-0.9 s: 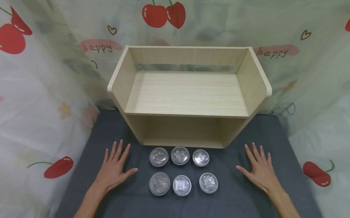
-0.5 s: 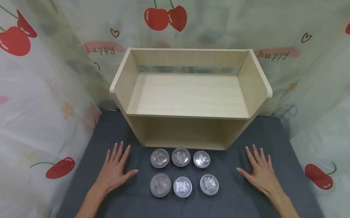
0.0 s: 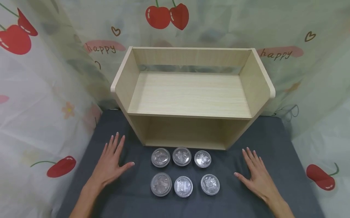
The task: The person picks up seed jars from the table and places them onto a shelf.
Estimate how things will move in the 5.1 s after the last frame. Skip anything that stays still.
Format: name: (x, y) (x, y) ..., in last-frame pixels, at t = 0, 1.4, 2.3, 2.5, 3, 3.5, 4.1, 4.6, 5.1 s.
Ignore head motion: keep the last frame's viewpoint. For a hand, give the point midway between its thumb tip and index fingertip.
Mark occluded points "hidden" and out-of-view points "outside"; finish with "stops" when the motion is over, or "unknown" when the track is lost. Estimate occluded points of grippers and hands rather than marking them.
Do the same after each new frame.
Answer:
clear plastic seed jar with red label: (210, 184) (210, 184) (210, 184) (210, 183) (210, 178) (206, 171) (203, 157) (199, 145) (192, 130)
left hand: (131, 148) (120, 116) (116, 100) (117, 97) (116, 89) (117, 83) (119, 78) stops
right hand: (237, 160) (212, 178) (207, 180) (207, 180) (206, 175) (204, 168) (200, 155) (196, 143) (190, 129)

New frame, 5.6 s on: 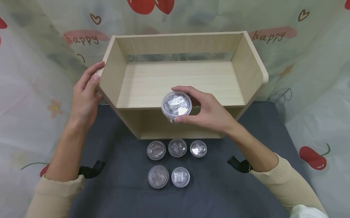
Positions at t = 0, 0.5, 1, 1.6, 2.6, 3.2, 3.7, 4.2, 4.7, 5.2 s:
clear plastic seed jar with red label: (177, 107) (162, 95) (153, 85) (145, 80) (139, 81) stops
right hand: (174, 106) (158, 92) (149, 83) (141, 77) (137, 77) (137, 77) (144, 76) (154, 78) (167, 86) (184, 97)

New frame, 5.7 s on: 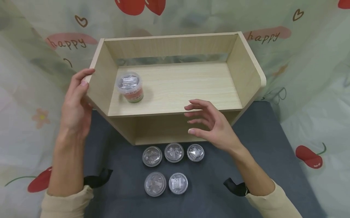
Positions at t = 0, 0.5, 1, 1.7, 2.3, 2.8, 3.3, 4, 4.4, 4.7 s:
right hand: (189, 116) (199, 126) (202, 133) (203, 139) (202, 142) (199, 145) (197, 149) stops

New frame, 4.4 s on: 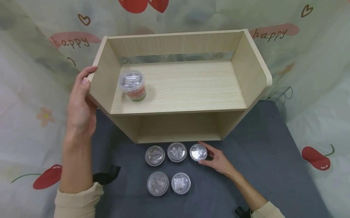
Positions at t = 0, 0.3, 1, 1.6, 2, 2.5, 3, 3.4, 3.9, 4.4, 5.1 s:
clear plastic seed jar with red label: (199, 153) (198, 152) (199, 150) (200, 148) (199, 146) (196, 144) (191, 134) (188, 128) (185, 114) (184, 98) (179, 84)
right hand: (198, 151) (198, 150) (199, 147) (200, 145) (198, 143) (196, 141) (191, 132) (188, 127) (186, 112) (185, 95) (179, 80)

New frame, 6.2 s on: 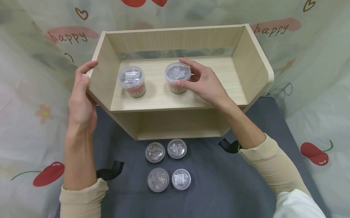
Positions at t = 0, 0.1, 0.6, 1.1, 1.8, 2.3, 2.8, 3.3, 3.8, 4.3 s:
right hand: (177, 72) (177, 72) (180, 73) (189, 79) (198, 99) (197, 121) (196, 138) (189, 155) (185, 161) (183, 168)

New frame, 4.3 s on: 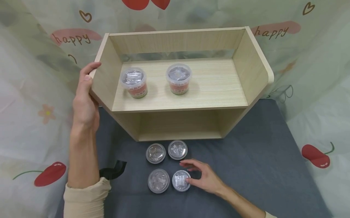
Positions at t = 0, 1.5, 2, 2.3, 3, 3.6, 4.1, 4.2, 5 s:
clear plastic seed jar with red label: (182, 180) (181, 181) (181, 180) (182, 179) (184, 173) (189, 161) (193, 152) (194, 151) (202, 137)
right hand: (183, 169) (180, 177) (179, 177) (179, 176) (182, 170) (187, 157) (192, 149) (192, 148) (201, 135)

